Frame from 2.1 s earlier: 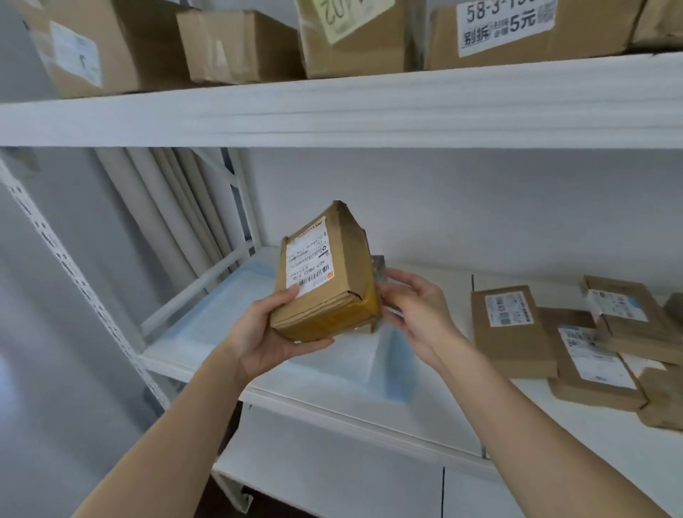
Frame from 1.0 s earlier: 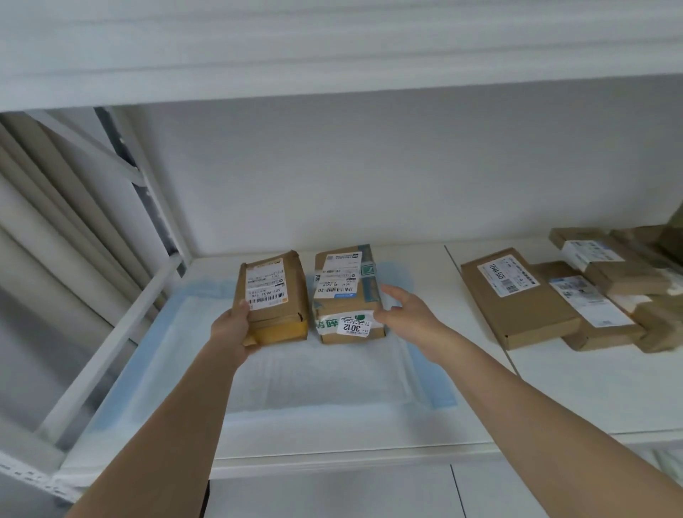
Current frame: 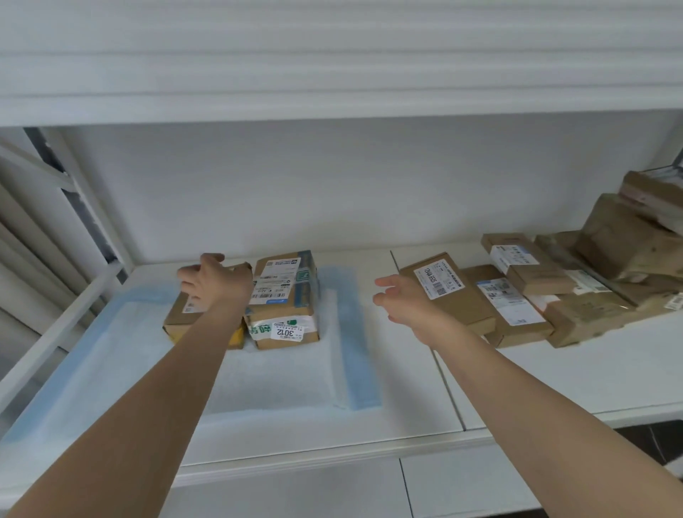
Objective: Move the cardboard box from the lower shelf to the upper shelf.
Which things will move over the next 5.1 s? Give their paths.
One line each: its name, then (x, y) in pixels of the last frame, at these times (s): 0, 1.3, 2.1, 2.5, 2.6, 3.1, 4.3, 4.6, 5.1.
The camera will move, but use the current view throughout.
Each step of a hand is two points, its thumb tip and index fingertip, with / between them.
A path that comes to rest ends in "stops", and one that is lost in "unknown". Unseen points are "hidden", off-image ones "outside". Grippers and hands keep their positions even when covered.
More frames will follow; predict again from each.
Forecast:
small box with red and white tape: (656, 195) outside outside outside outside (670, 234) (572, 258) (542, 279) (527, 304)
plain brown box with clear tape: (630, 240) (630, 240) (630, 240) (630, 240) (630, 240) (619, 234) (546, 226) (524, 233) (514, 246)
left hand: (232, 276)/(220, 262) (556, 229)/(557, 228) (670, 211)/(635, 224) outside/(653, 218) (673, 200)/(647, 215) (593, 235)/(585, 247) (517, 259)/(521, 271) (501, 290)/(506, 298) (480, 312)/(488, 324)
right hand: (376, 297)/(375, 282) outside outside outside outside/(664, 207) (647, 226)/(664, 217) (679, 212)/(623, 227) (650, 220)/(600, 240) (661, 224)/(588, 258)

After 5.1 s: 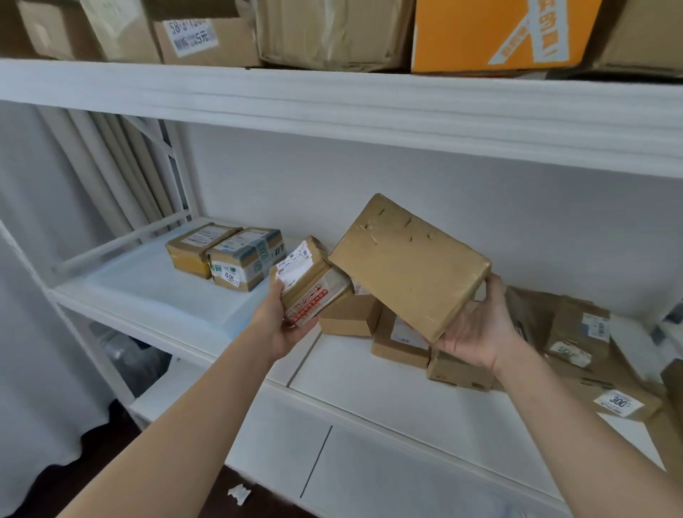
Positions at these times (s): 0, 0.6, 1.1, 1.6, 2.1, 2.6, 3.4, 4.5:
small box with red and white tape: (309, 282) (46, 271) outside outside outside outside outside outside
plain brown box with clear tape: (410, 266) (217, 295) (48, 258) outside outside outside outside outside
left hand: (284, 279)/(300, 296) outside/(60, 290) outside outside outside outside outside outside
right hand: (480, 264)/(421, 281) (236, 282)/(194, 296) (59, 241)/(13, 258) outside outside outside outside outside

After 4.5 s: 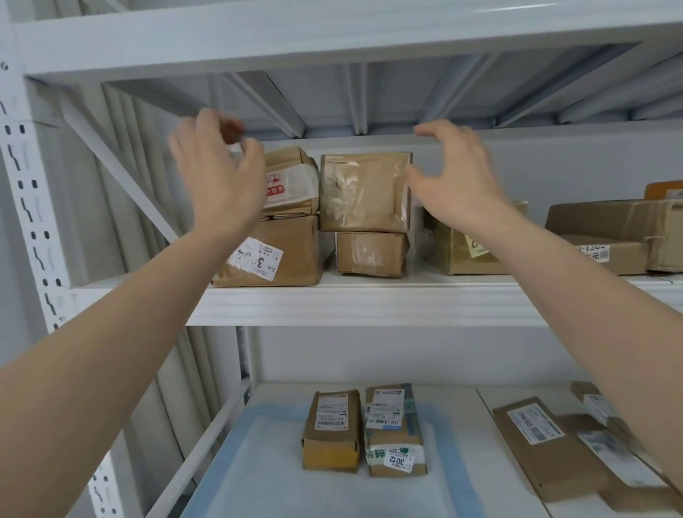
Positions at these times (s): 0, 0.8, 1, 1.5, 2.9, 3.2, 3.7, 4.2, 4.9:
left hand: (235, 137)/(237, 125) (630, 342)/(633, 358) outside (627, 413)/(634, 424) outside outside outside outside outside
right hand: (410, 158)/(415, 121) outside outside outside outside outside outside outside outside

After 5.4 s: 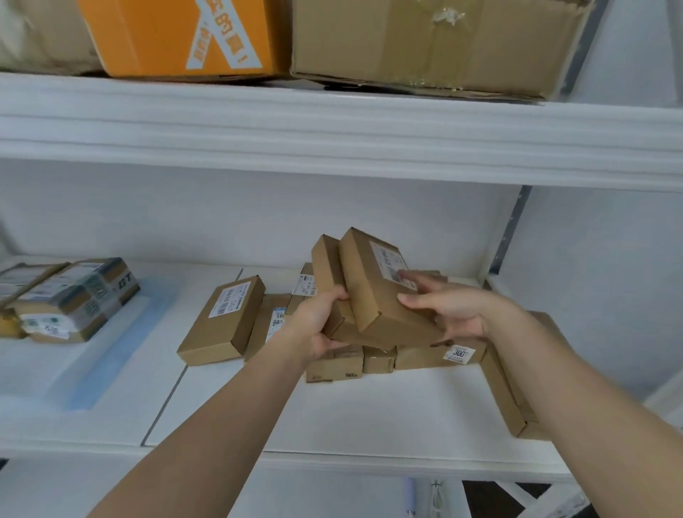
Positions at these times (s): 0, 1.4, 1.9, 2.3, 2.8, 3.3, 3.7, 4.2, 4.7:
flat brown box with barcode label: (333, 286) outside outside hidden hidden hidden hidden hidden outside
flat brown box with barcode label: (386, 286) (99, 434) outside outside hidden outside outside outside outside
left hand: (353, 296)/(349, 297) (11, 506)/(56, 430) outside outside unknown
right hand: (395, 291)/(395, 282) outside/(172, 433) unknown

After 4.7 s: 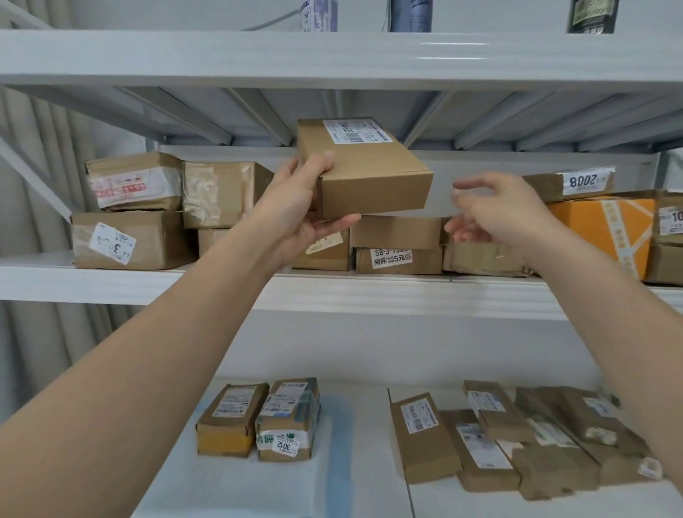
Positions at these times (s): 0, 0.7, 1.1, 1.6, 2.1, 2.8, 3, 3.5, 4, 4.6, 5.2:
flat brown box with barcode label: (363, 166) (403, 180) (401, 194) stops
left hand: (338, 157)/(325, 164) (388, 182)/(357, 163) (366, 206)/(353, 194) (365, 200)/(350, 208) (376, 227)/(373, 233) (477, 381)/(475, 380) (479, 393)/(474, 392) (549, 409)/(544, 411) (574, 417)/(570, 416) (604, 439)/(605, 440) (627, 443)/(629, 445)
right hand: (449, 187)/(452, 173) (433, 182)/(430, 156) (443, 199)/(437, 171) (448, 203)/(440, 177) (458, 226)/(440, 214) (499, 346)/(482, 347) (506, 376)/(492, 376) (607, 416)/(594, 418) (670, 460)/(662, 441) outside (681, 429)/outside

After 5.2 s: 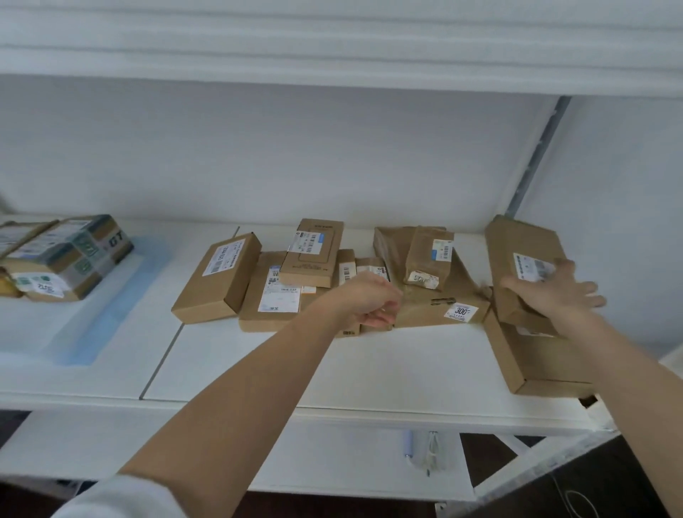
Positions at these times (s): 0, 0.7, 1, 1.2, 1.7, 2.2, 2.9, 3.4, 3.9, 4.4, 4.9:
flat brown box with barcode label: (530, 273) (416, 251) (402, 251) (401, 268) (425, 277) (427, 288) (326, 329) (92, 405) (24, 401) hidden hidden
flat brown box with barcode label: (539, 358) (539, 358) (539, 358) (539, 358) (539, 358) (537, 337) (457, 273) (263, 309) (162, 296) outside hidden
left hand: (401, 294)/(404, 296) (422, 272)/(394, 243) (421, 252)/(400, 258) (420, 266)/(407, 270) (410, 280)/(400, 277) (405, 291)/(398, 286) (335, 305)/(344, 293) (207, 351)/(218, 334) (132, 354)/(147, 332) outside unknown
right hand: (494, 278)/(549, 264) (438, 244)/(410, 257) (429, 238)/(399, 254) (425, 261)/(409, 270) (485, 334)/(538, 303) (496, 327)/(543, 305) (480, 226)/(451, 259) (303, 319)/(299, 282) (222, 304)/(225, 307) (10, 326)/(49, 320) unknown

